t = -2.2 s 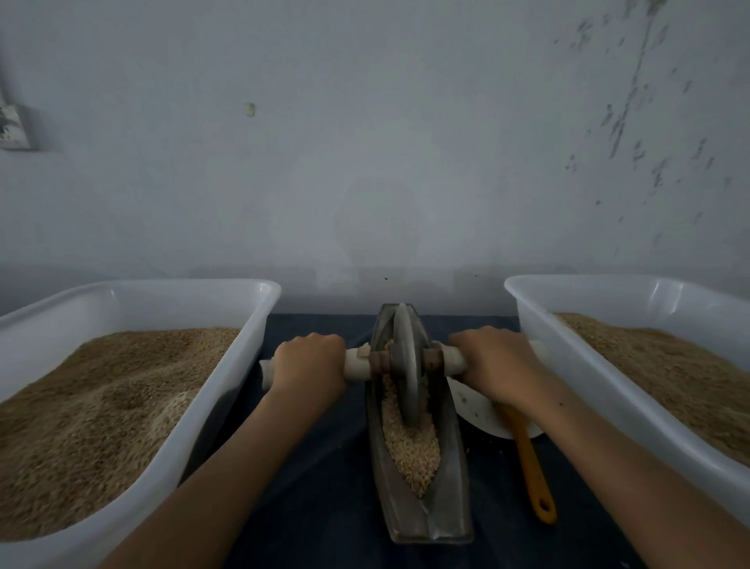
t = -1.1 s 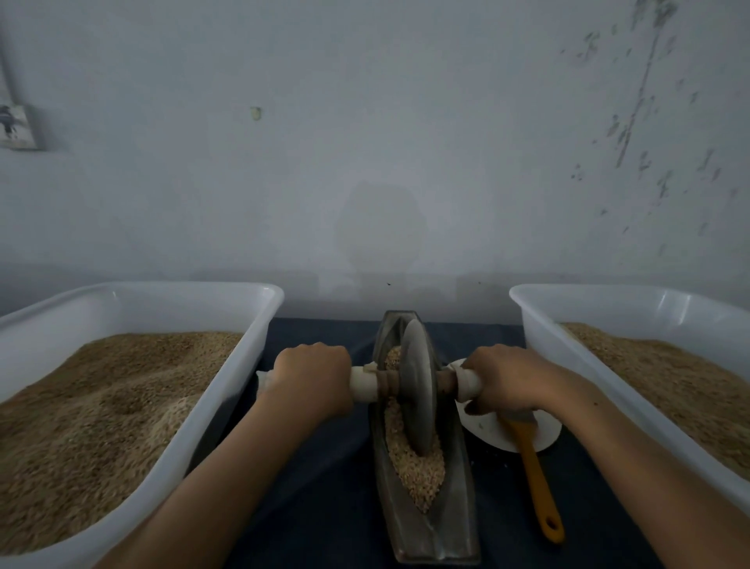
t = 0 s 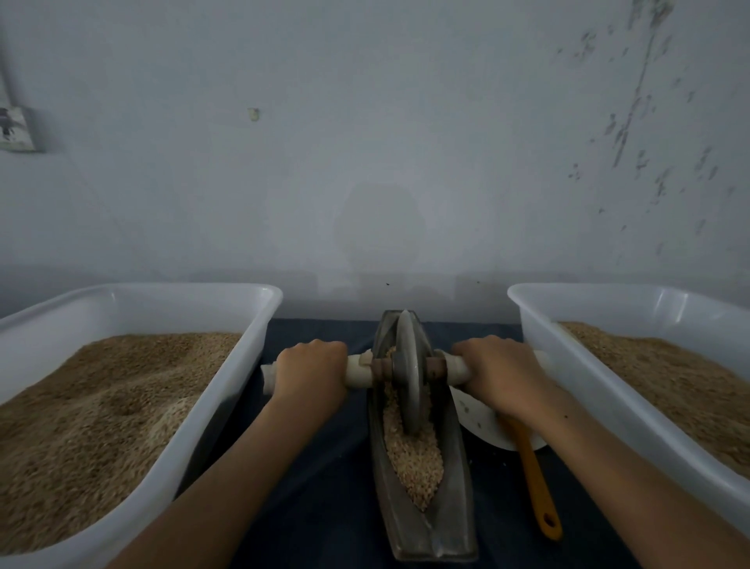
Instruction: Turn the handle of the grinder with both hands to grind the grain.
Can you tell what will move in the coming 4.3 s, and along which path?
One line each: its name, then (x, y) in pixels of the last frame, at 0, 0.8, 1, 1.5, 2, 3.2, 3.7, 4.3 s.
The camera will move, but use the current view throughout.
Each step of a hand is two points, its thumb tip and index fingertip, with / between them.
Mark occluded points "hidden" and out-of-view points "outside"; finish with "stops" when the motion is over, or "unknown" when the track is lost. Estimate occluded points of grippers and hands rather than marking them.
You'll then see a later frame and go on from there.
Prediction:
metal grinding wheel with white handles: (409, 368) (411, 374) (412, 382) (409, 372) (410, 371) (414, 383) (410, 374) (406, 367)
left hand: (345, 372)/(338, 356) (339, 382)/(334, 367) (342, 394)/(334, 372) (340, 380)/(336, 364) (340, 377)/(335, 363) (343, 395)/(336, 375) (341, 380)/(335, 366) (342, 372)/(339, 358)
right hand: (450, 368)/(456, 372) (458, 381)/(461, 380) (465, 399)/(462, 389) (455, 373)/(459, 374) (454, 371)/(460, 375) (462, 403)/(459, 387) (453, 379)/(460, 377) (452, 360)/(458, 365)

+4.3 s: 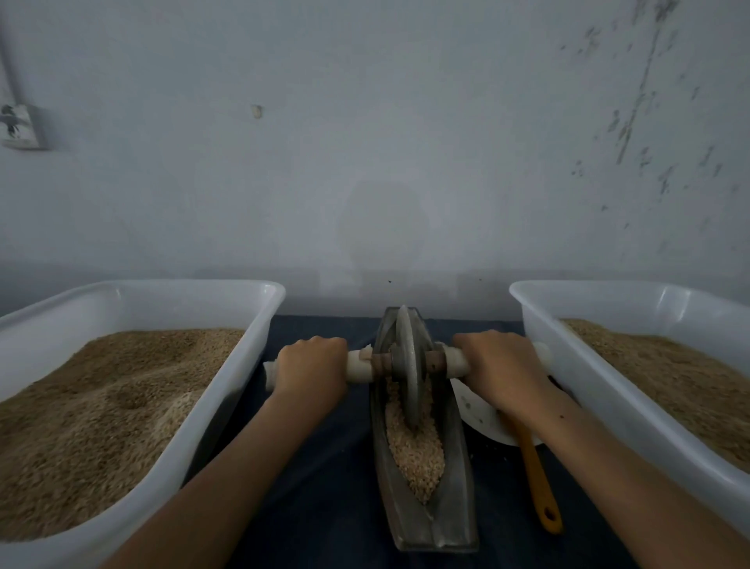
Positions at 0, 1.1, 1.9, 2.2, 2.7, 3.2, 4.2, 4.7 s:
metal grinding wheel with white handles: (408, 363) (420, 380) (417, 378) (412, 366) (413, 370) (416, 379) (412, 364) (415, 378)
left hand: (345, 367)/(341, 354) (345, 380)/(337, 364) (345, 380)/(336, 363) (342, 370)/(337, 357) (341, 377)/(336, 361) (344, 388)/(338, 368) (346, 368)/(342, 353) (345, 391)/(337, 368)
right hand: (453, 357)/(460, 361) (463, 408)/(458, 389) (463, 402)/(463, 389) (455, 367)/(458, 370) (461, 372)/(463, 375) (468, 401)/(462, 385) (458, 364)/(462, 370) (464, 395)/(461, 382)

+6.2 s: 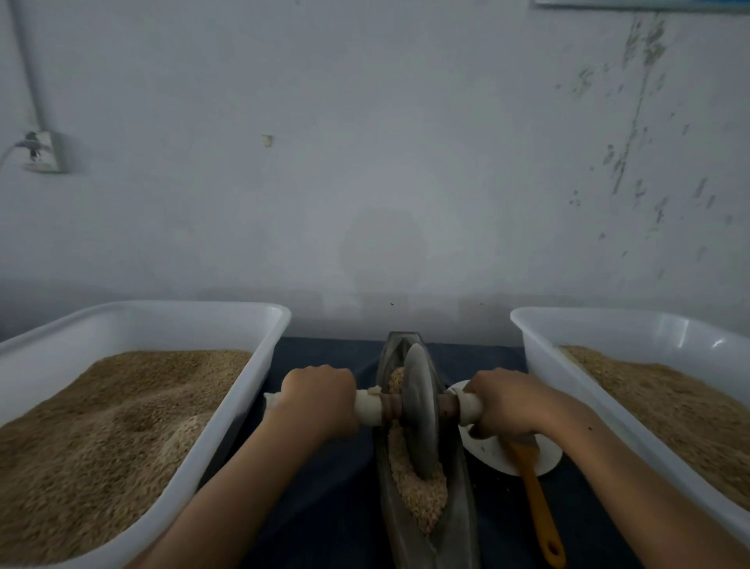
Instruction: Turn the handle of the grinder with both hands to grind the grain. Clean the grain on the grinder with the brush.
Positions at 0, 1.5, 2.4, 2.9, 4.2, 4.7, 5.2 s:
metal grinding wheel with white handles: (418, 407) (413, 399) (410, 398) (402, 388) (380, 342) (389, 351) (386, 354)
orange-handled brush: (530, 478) (530, 478) (519, 474) (511, 426) (447, 407) (442, 412) (437, 412)
left hand: (347, 413)/(340, 391) (350, 412)/(346, 387) (345, 428)/(334, 409) (355, 413)/(334, 406) (343, 379)/(327, 377) (351, 386)/(336, 377) (350, 389)/(335, 382)
right hand: (469, 431)/(464, 416) (459, 422)/(456, 391) (523, 473)/(493, 459) (497, 423)/(501, 430) (437, 361)/(444, 387) (427, 363)/(439, 389) (420, 374)/(428, 391)

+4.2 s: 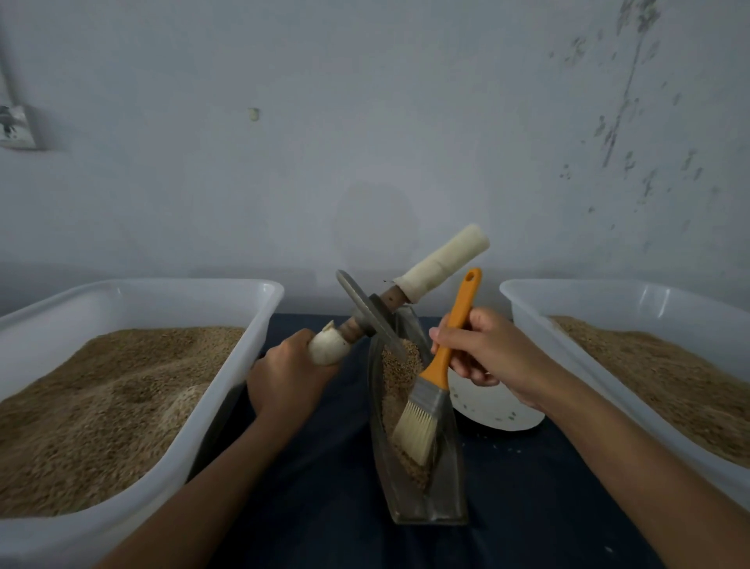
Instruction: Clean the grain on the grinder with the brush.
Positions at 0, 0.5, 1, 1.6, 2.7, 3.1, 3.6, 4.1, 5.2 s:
metal grinding wheel with white handles: (373, 313) (381, 321) (379, 324) (368, 315) (372, 319) (367, 314) (361, 315) stops
orange-handled brush: (437, 371) (433, 374) (428, 375) (435, 383) (426, 376) (432, 384) (445, 318) (429, 302) (411, 310)
right hand: (428, 328)/(434, 352) (418, 329)/(429, 353) (411, 340)/(419, 356) (413, 341)/(428, 363) (414, 338)/(424, 362) (417, 343)/(427, 364) (444, 288)/(449, 317) (431, 280)/(437, 308) (399, 303)/(410, 325)

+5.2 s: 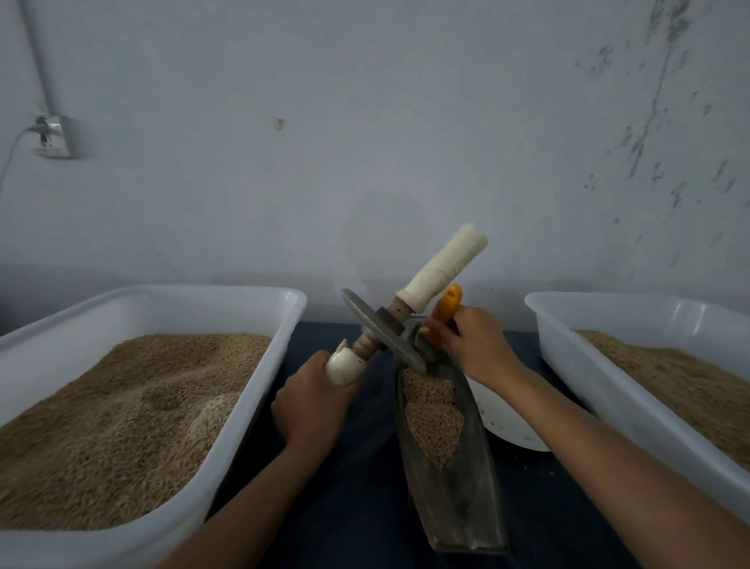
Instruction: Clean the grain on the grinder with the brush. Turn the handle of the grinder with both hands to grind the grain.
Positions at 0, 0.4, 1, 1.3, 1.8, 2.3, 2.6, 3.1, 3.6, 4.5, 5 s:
metal grinding wheel with white handles: (383, 328) (389, 332) (386, 334) (397, 343) (395, 347) (403, 350) (410, 353) (436, 363) (433, 378) (427, 375) (428, 368)
orange-handled brush: (438, 323) (455, 323) (463, 324) (490, 336) (527, 332) (525, 437) (529, 446) stops
left hand: (356, 368)/(340, 369) (364, 368)/(346, 370) (362, 370)/(345, 370) (368, 375)/(351, 373) (367, 379)/(351, 375) (374, 384)/(358, 379) (378, 378)/(359, 379) (392, 367)/(375, 358) (381, 384)/(373, 371) (374, 382)/(371, 367) (381, 365)/(372, 355)
right hand: (425, 316)/(436, 338) (447, 295)/(462, 325) (458, 301)/(464, 325) (494, 312)/(489, 336) (536, 308)/(523, 331) (560, 484)/(519, 433) (551, 388)/(514, 353) (494, 368)/(469, 336) (473, 380)/(452, 352) (472, 381)/(458, 363) (462, 368)/(455, 354)

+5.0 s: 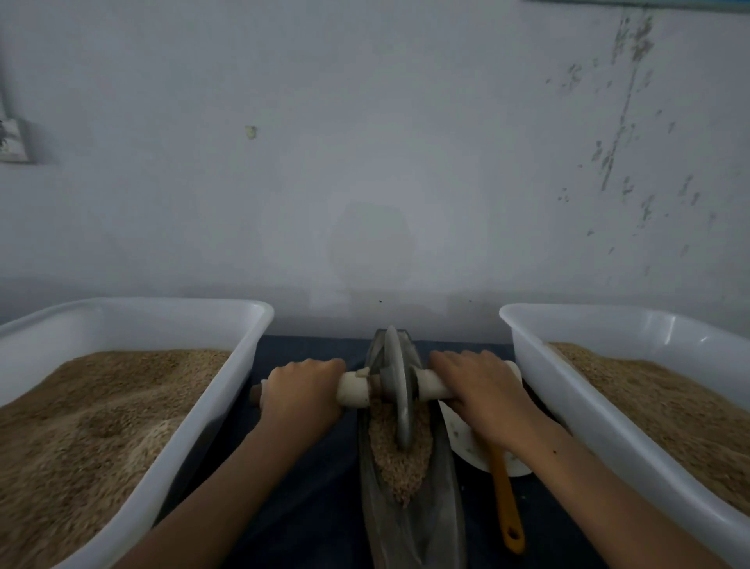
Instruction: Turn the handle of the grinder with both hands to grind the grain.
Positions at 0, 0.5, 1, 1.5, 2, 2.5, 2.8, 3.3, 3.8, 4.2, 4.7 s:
metal grinding wheel with white handles: (397, 385) (399, 396) (402, 391) (401, 385) (404, 395) (403, 394) (402, 390) (404, 399) (402, 390) (402, 394) (403, 400)
left hand: (348, 382)/(340, 372) (341, 408)/(331, 390) (346, 392)/(339, 377) (352, 382)/(342, 366) (349, 393)/(342, 377) (344, 392)/(339, 376) (347, 382)/(341, 369) (347, 405)/(342, 384) (350, 390)/(345, 374) (346, 395)/(341, 381) (347, 411)/(339, 391)
right hand: (432, 385)/(425, 370) (445, 399)/(432, 388) (447, 401)/(439, 387) (441, 388)/(439, 377) (454, 403)/(444, 391) (454, 405)/(445, 393) (443, 399)/(441, 384) (453, 413)/(443, 403) (446, 393)/(443, 384) (449, 395)/(442, 388) (453, 412)/(444, 402)

